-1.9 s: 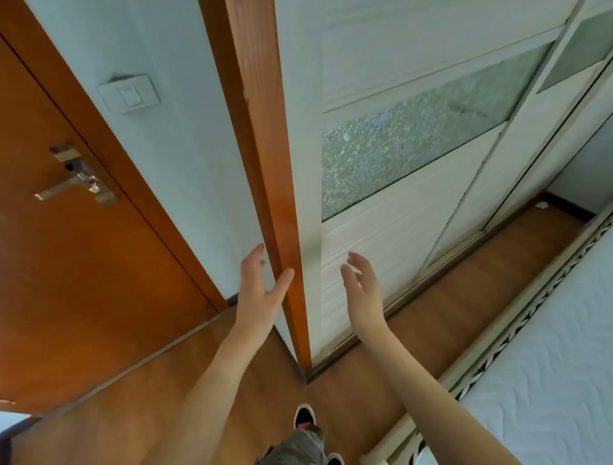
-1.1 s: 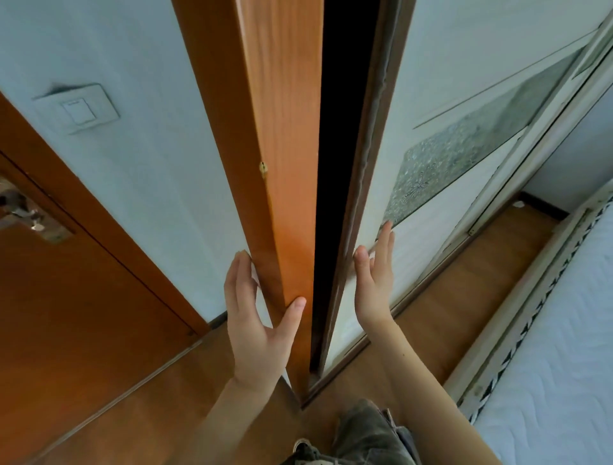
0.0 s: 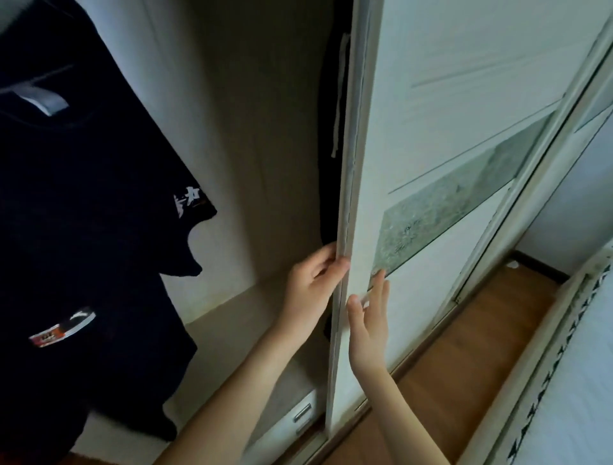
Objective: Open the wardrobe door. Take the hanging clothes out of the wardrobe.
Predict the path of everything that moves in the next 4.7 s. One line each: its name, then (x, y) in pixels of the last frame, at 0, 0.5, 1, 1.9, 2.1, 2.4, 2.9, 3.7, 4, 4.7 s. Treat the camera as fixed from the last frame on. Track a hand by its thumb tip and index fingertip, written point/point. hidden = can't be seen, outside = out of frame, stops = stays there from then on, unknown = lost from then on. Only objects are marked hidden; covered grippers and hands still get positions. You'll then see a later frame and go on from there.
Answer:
white sliding wardrobe door: (450, 211) (508, 168) (530, 153) outside outside outside outside outside outside hidden
black trousers on purple hanger: (331, 134) (331, 134) (331, 134) (331, 134) (360, 123) (355, 120) (338, 134) (307, 357) (368, 391) outside
mauve T-shirt on blue hanger: hidden (397, 146) (397, 146) (397, 146) (408, 120) (404, 110) (400, 117) (466, 464) outside outside
left hand: (343, 260)/(350, 249) (425, 207)/(428, 199) (457, 187)/(456, 187) outside outside outside outside/(354, 4) (389, 291)/(390, 306) (536, 392)/(530, 410) unknown
right hand: (353, 294)/(379, 269) (428, 239)/(442, 225) (454, 216)/(467, 205) outside outside outside outside (580, 363)/(547, 378) outside unknown

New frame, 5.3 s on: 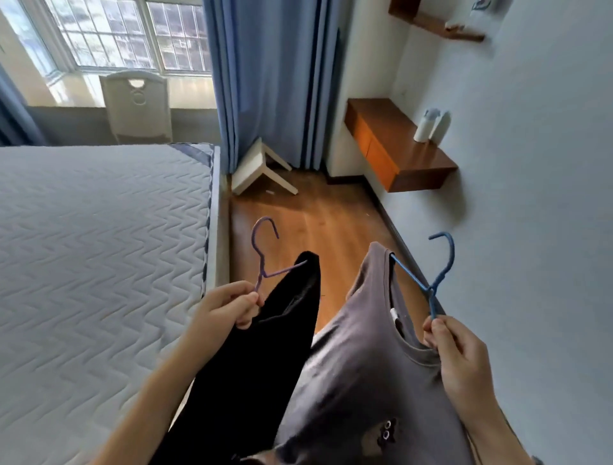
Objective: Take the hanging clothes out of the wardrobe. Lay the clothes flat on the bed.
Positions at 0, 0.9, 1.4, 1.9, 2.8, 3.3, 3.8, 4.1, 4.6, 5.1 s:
black trousers on purple hanger: (249, 383) (287, 206) (296, 163) (267, 130) (208, 101) (169, 131) (158, 196) (155, 210) (170, 164) (170, 164)
mauve T-shirt on blue hanger: (369, 403) (382, 219) (350, 163) (311, 129) (252, 105) (215, 115) (181, 150) (182, 165) (187, 137) (211, 142)
left hand: (255, 297)/(262, 310) (300, 135)/(305, 140) (287, 115)/(293, 117) (259, 83)/(264, 86) (188, 58)/(192, 60) (121, 89)/(127, 92) (99, 167)/(103, 170) (102, 181)/(102, 183) (122, 135)/(120, 138) unknown
right hand: (433, 322)/(419, 324) (404, 154)/(399, 147) (350, 97)/(348, 100) (308, 75)/(305, 72) (240, 50)/(239, 54) (188, 64)/(186, 67) (137, 134)/(136, 136) (134, 153)/(133, 157) (156, 104)/(152, 105) unknown

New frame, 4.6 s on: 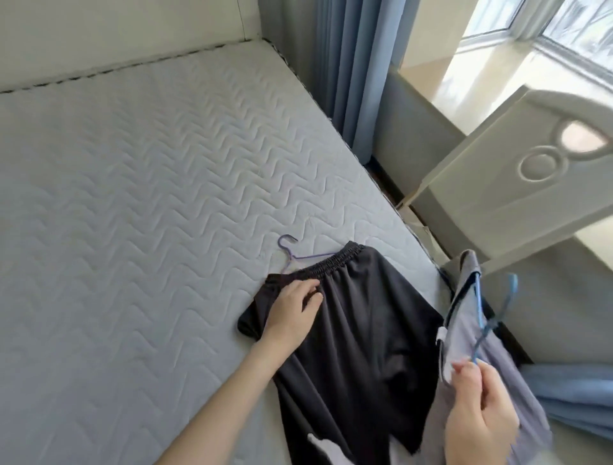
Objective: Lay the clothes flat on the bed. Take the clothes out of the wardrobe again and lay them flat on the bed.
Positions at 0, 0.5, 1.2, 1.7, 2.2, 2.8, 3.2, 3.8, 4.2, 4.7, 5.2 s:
mauve T-shirt on blue hanger: (479, 383) outside outside outside outside outside (195, 417) (211, 429) (211, 429) (211, 429) hidden

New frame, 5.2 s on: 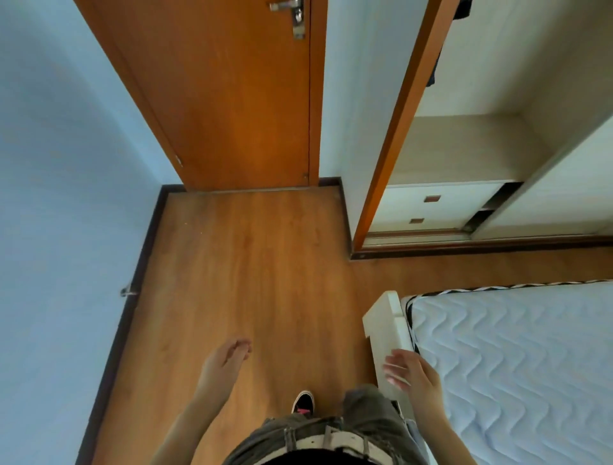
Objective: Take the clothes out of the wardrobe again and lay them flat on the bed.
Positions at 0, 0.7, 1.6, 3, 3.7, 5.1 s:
navy printed shorts on purple hanger: (424, 23) (424, 23) (424, 23) outside (482, 16) (604, 285)
left hand: (245, 346)/(255, 346) (309, 185)/(317, 188) (476, 135)/(479, 140) outside outside outside
right hand: (405, 357)/(389, 358) (422, 198)/(412, 198) (546, 194)/(535, 190) outside outside outside

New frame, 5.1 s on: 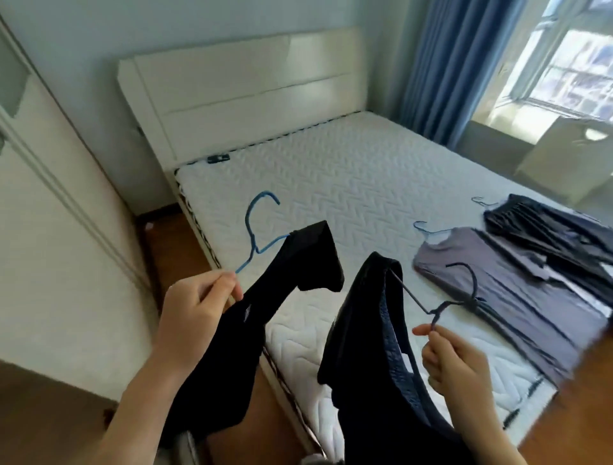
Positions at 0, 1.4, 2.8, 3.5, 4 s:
black Li-Ning T-shirt on blue hanger: (244, 336) outside (416, 324) (384, 323) (393, 317)
navy printed shorts on purple hanger: (383, 383) outside (462, 396) (430, 369) (428, 353)
left hand: (231, 272)/(236, 305) outside (378, 274)/(381, 277) (358, 285)/(353, 290) (347, 257)/(351, 261)
right hand: (431, 335)/(412, 339) outside (464, 321)/(452, 315) (391, 297)/(384, 293) (425, 295)/(412, 287)

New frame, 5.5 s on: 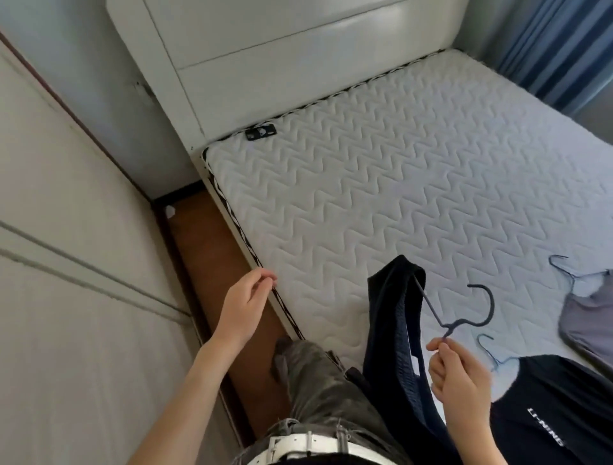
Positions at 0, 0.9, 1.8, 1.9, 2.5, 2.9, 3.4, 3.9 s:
navy printed shorts on purple hanger: (402, 369) (399, 234) (411, 322) (417, 320) (392, 312) (406, 296) (406, 300) (422, 281)
left hand: (269, 280)/(280, 282) (330, 163)/(334, 168) (386, 227)/(395, 222) (386, 227)/(392, 223) (376, 228)/(383, 223) (375, 229)/(381, 223) (375, 229)/(382, 223) (388, 222)/(389, 227)
right hand: (443, 349)/(428, 356) (446, 240)/(429, 236) (467, 293)/(455, 286) (452, 289)/(449, 276) (438, 274)/(432, 273) (459, 258)/(453, 256) (461, 256)/(457, 263) (464, 253)/(458, 248)

